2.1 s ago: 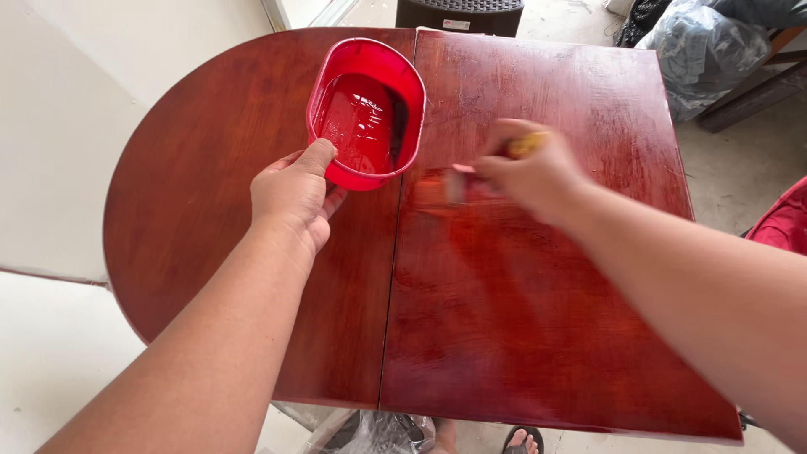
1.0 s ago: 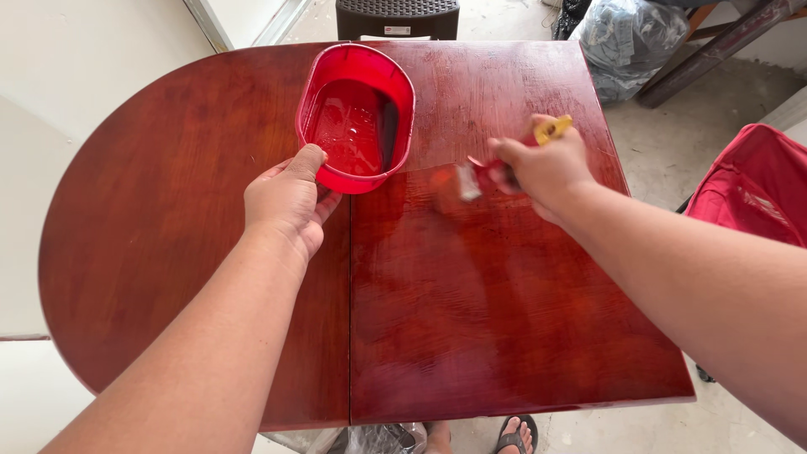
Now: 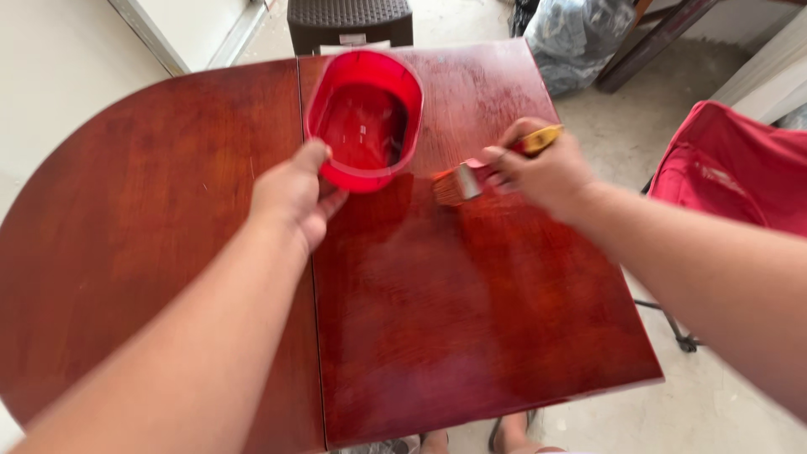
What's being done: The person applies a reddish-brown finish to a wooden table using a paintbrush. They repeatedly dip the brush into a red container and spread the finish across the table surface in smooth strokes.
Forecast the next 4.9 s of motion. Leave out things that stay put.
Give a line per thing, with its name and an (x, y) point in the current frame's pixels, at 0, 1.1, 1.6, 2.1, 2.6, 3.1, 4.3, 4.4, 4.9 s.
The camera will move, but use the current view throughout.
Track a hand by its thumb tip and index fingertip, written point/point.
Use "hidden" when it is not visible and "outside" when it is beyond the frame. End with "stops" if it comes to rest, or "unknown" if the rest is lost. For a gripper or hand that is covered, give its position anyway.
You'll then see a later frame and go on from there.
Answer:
red plastic container: (364, 120) (372, 103) (367, 102) (358, 109) (392, 118) (431, 106) (371, 123) (374, 121) (396, 121)
paintbrush with red and yellow handle: (494, 168) (621, 160) (650, 139) (489, 170) (564, 60) (510, 82) (504, 160) (559, 153) (496, 178)
left hand: (319, 143)/(327, 144) (328, 125)/(331, 126) (323, 131)/(326, 130) (318, 137)/(318, 139) (351, 143)/(351, 145) (394, 137)/(381, 136) (337, 146)/(336, 154) (338, 147)/(338, 153) (359, 146)/(357, 152)
right hand: (508, 150)/(518, 153) (599, 130)/(612, 136) (627, 119)/(640, 125) (483, 154)/(492, 157) (562, 43)/(582, 48) (510, 78)/(526, 75) (506, 150)/(511, 146) (554, 131)/(558, 130) (500, 183)/(505, 179)

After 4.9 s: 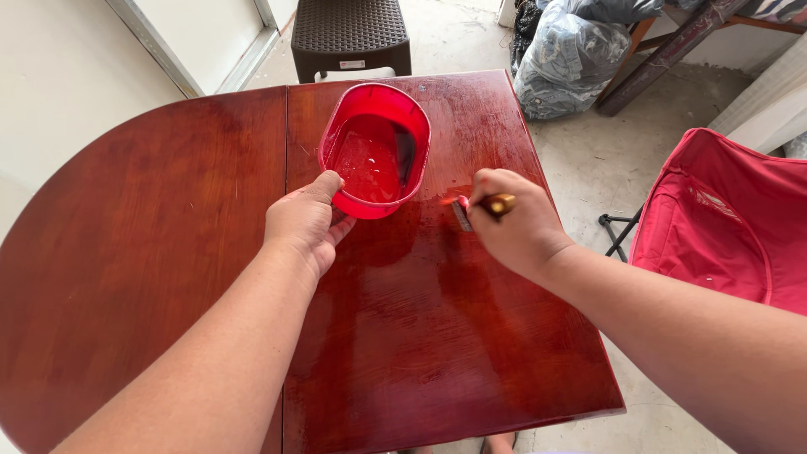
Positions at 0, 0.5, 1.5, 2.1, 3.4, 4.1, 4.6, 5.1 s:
red plastic container: (375, 150) (391, 155) (217, 192) (161, 207) (165, 187) (200, 182) (244, 179) (308, 180)
paintbrush with red and yellow handle: (473, 208) (570, 179) (369, 186) (369, 163) (337, 171) (409, 215) (454, 181) (521, 153)
left hand: (336, 174)/(337, 179) (353, 176)/(356, 180) (176, 225)/(183, 228) (115, 252)/(124, 255) (120, 229)/(132, 231) (155, 220)/(166, 223) (205, 213)/(213, 215) (286, 228)/(280, 227)
right hand: (477, 212)/(482, 209) (561, 185)/(565, 187) (375, 177)/(374, 158) (354, 158)/(351, 161) (326, 165)/(330, 168) (406, 204)/(409, 201) (441, 164)/(445, 162) (510, 133)/(525, 130)

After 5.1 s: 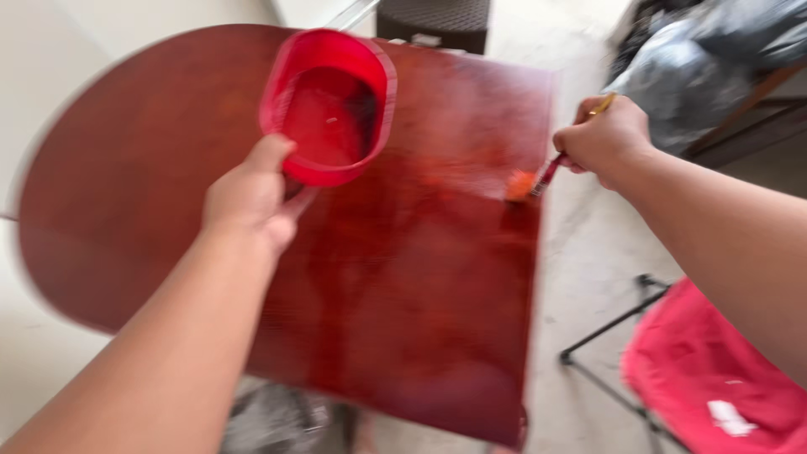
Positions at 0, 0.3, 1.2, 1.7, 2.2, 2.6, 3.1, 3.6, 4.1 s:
red plastic container: (328, 107) (376, 149) (393, 187) (356, 124) (352, 183) (386, 226) (390, 228) (394, 223) (417, 214)
paintbrush with red and yellow handle: (556, 161) (535, 161) (574, 142) (546, 94) (543, 147) (537, 190) (558, 189) (580, 203) (560, 195)
left hand: (293, 140)/(292, 141) (340, 192)/(335, 192) (355, 231)/(354, 232) (325, 168)/(326, 171) (321, 236)/(314, 233) (359, 282)/(358, 281) (367, 285)/(363, 284) (377, 278)/(369, 276) (398, 263)/(391, 260)
right hand: (551, 138)/(567, 138) (544, 144)/(562, 146) (561, 131)/(575, 131) (540, 96)/(554, 89) (550, 139)/(549, 141) (542, 190)/(542, 188) (556, 198)/(556, 198) (566, 223)/(573, 223) (581, 208)/(587, 209)

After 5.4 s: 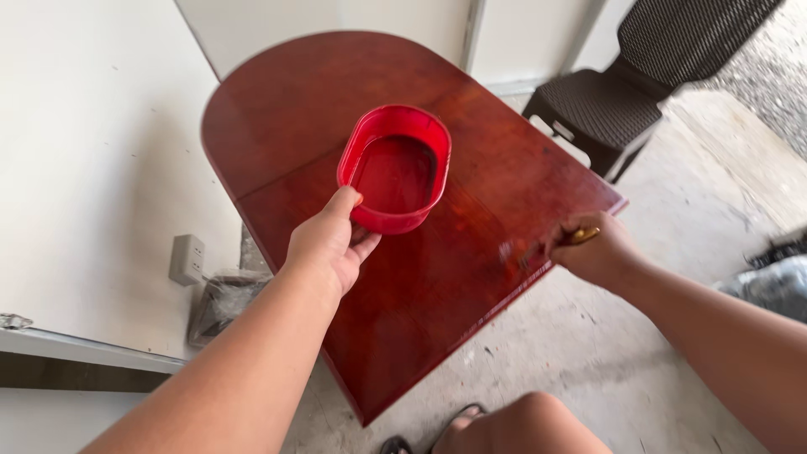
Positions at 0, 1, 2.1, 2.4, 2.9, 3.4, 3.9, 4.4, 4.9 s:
red plastic container: (393, 169) (378, 181) (404, 242) (451, 283) (488, 303) (495, 239) (497, 275) (493, 269) (490, 261)
paintbrush with red and yellow handle: (550, 246) (448, 149) (420, 127) (449, 181) (523, 160) (501, 171) (495, 131) (446, 98) (461, 104)
left hand: (355, 193)/(356, 198) (362, 220)/(361, 223) (428, 289)/(414, 301) (488, 327)/(475, 336) (532, 348)/(522, 364) (543, 278)/(510, 299) (534, 307)/(519, 330) (535, 307)/(514, 330) (530, 296)/(515, 319)
right hand: (556, 247)/(556, 248) (445, 154)/(442, 155) (429, 131)/(419, 141) (442, 165)/(443, 169) (520, 177)/(521, 181) (507, 181)/(510, 182) (501, 143)/(495, 146) (447, 101)/(444, 103) (464, 122)/(465, 123)

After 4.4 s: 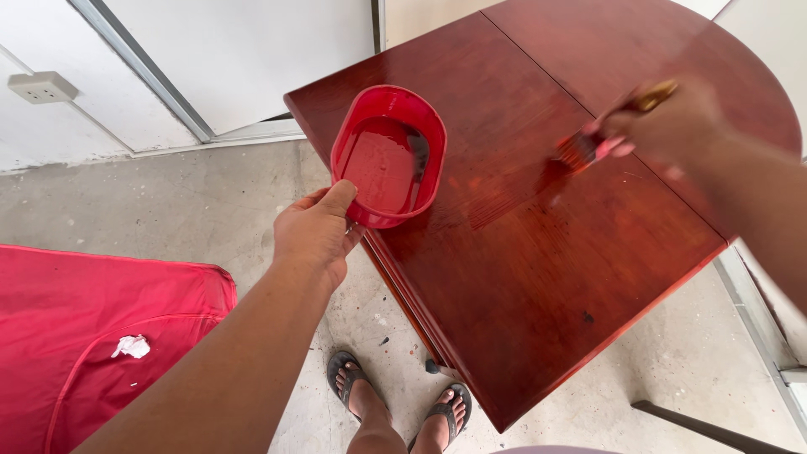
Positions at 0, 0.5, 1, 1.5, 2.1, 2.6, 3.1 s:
red plastic container: (388, 156) (394, 150) (429, 107) (397, 68) (389, 77) (380, 74) (366, 78)
paintbrush with red and yellow handle: (612, 129) (600, 137) (587, 143) (513, 189) (497, 182) (558, 111) (439, 173)
left hand: (351, 185)/(340, 186) (360, 181)/(348, 185) (387, 124)/(392, 136) (358, 81)/(356, 93) (342, 95)/(343, 104) (332, 94)/(333, 104) (319, 101)/(324, 112)
right hand: (608, 130)/(605, 130) (577, 146)/(579, 153) (574, 146)/(568, 149) (520, 183)/(513, 184) (497, 183)/(495, 176) (536, 124)/(535, 126) (435, 158)/(438, 158)

